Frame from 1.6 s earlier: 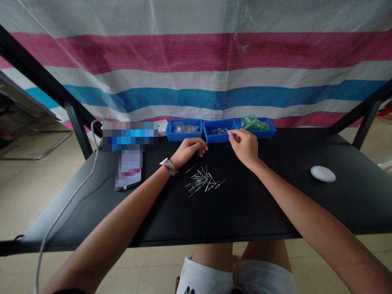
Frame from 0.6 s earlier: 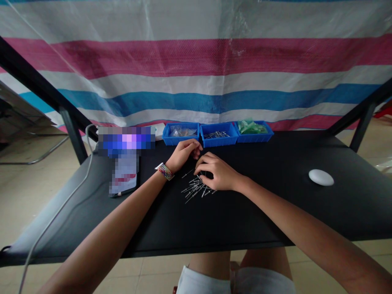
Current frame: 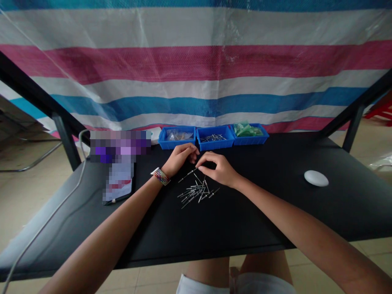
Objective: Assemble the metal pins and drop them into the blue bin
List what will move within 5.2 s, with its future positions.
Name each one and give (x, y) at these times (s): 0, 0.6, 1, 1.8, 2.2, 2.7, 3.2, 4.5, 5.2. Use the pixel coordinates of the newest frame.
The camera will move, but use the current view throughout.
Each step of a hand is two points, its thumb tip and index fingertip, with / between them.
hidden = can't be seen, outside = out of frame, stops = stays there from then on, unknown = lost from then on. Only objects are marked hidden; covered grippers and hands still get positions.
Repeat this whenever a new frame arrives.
thin metal pin: (192, 171) (203, 152) stops
left hand: (198, 147)/(199, 154) (199, 151)/(198, 156) (200, 151)/(198, 159) (202, 150)/(200, 158) (202, 151)/(201, 156) (202, 150)/(200, 159) (202, 151)/(201, 157) (204, 154)/(201, 154) (204, 149)/(201, 159)
right hand: (199, 167)/(197, 169) (208, 151)/(207, 153) stops

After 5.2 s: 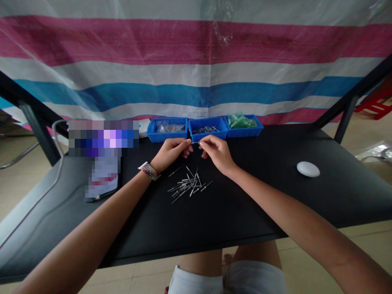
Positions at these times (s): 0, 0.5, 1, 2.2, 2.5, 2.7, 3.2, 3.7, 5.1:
thin metal pin: (190, 171) (190, 171) (190, 171) (190, 171) (190, 169) (190, 167) (190, 163) (198, 144) (197, 145)
right hand: (199, 142)/(201, 146) (199, 140)/(201, 149) (199, 141)/(201, 144) (210, 145)/(205, 150) (196, 167)/(185, 174) (194, 163)/(186, 170) (196, 159)/(193, 163) (203, 145)/(202, 145) (200, 141)/(204, 146)

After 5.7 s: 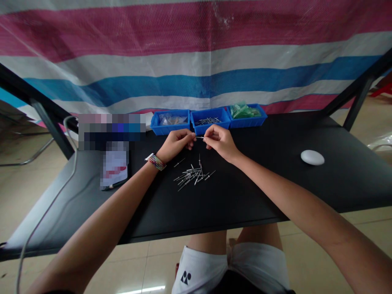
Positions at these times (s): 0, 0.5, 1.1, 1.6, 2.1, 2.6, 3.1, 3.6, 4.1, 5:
thin metal pin: (200, 137) (216, 116) hidden hidden hidden hidden hidden hidden hidden hidden
thin metal pin: (200, 161) (200, 161) (200, 161) (199, 161) (198, 145) (200, 138) stops
right hand: (202, 139)/(207, 138) (217, 121)/(220, 121) (218, 130)/(212, 131) (202, 158)/(198, 161) (204, 147)/(204, 148) (203, 140)/(204, 140) (204, 138)/(206, 138) (201, 135)/(205, 137) (203, 139)/(204, 136) (204, 137)/(205, 135)

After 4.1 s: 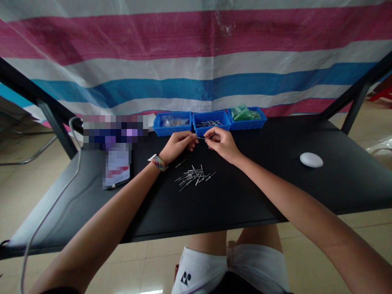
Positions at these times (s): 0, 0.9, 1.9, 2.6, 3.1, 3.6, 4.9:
thin metal pin: (202, 138) (201, 137) (221, 120) hidden hidden hidden hidden
thin metal pin: (180, 163) (180, 163) (180, 163) (180, 163) (180, 163) (192, 151) (199, 142)
left hand: (199, 135)/(198, 143) (199, 137)/(199, 145) (197, 133)/(197, 145) (194, 130)/(195, 140) (192, 129)/(194, 137) (194, 130)/(195, 139) (199, 143)/(198, 144)
right hand: (204, 140)/(205, 138) (205, 138)/(206, 137) (225, 120)/(224, 120) (209, 142)/(201, 146) (191, 169)/(181, 169) (202, 151)/(192, 156) (208, 143)/(200, 142)

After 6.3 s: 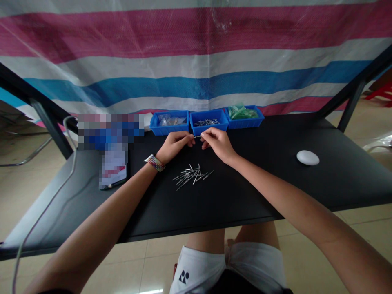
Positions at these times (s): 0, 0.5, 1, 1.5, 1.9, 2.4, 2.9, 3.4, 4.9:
thin metal pin: (198, 137) (197, 137) (197, 137) (202, 133) (211, 121) hidden hidden hidden hidden
right hand: (200, 133)/(202, 138) (200, 137)/(202, 137) (199, 136)/(201, 136) (204, 132)/(206, 132) (214, 124)/(212, 119) (205, 147)/(199, 151) (198, 160)/(192, 165) (198, 163)/(197, 168) (200, 165)/(199, 167)

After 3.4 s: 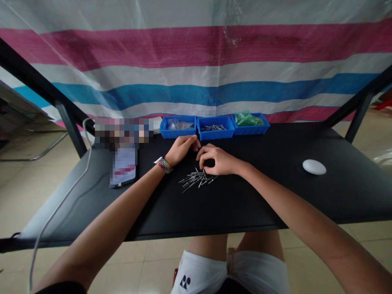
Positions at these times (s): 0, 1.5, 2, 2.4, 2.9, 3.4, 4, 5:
thin metal pin: hidden hidden hidden hidden (205, 172) (203, 146) (205, 143) (205, 142)
left hand: (199, 135)/(200, 148) (200, 136)/(200, 149) (200, 136)/(200, 149) (200, 137)/(200, 149) (200, 136)/(200, 149) (203, 145)/(201, 149) stops
right hand: (204, 167)/(203, 171) (206, 169)/(205, 171) (211, 170)/(207, 171) (210, 176)/(209, 177) (210, 170)/(209, 171) (203, 149)/(204, 147) (207, 144)/(210, 143) (209, 138)/(212, 145)

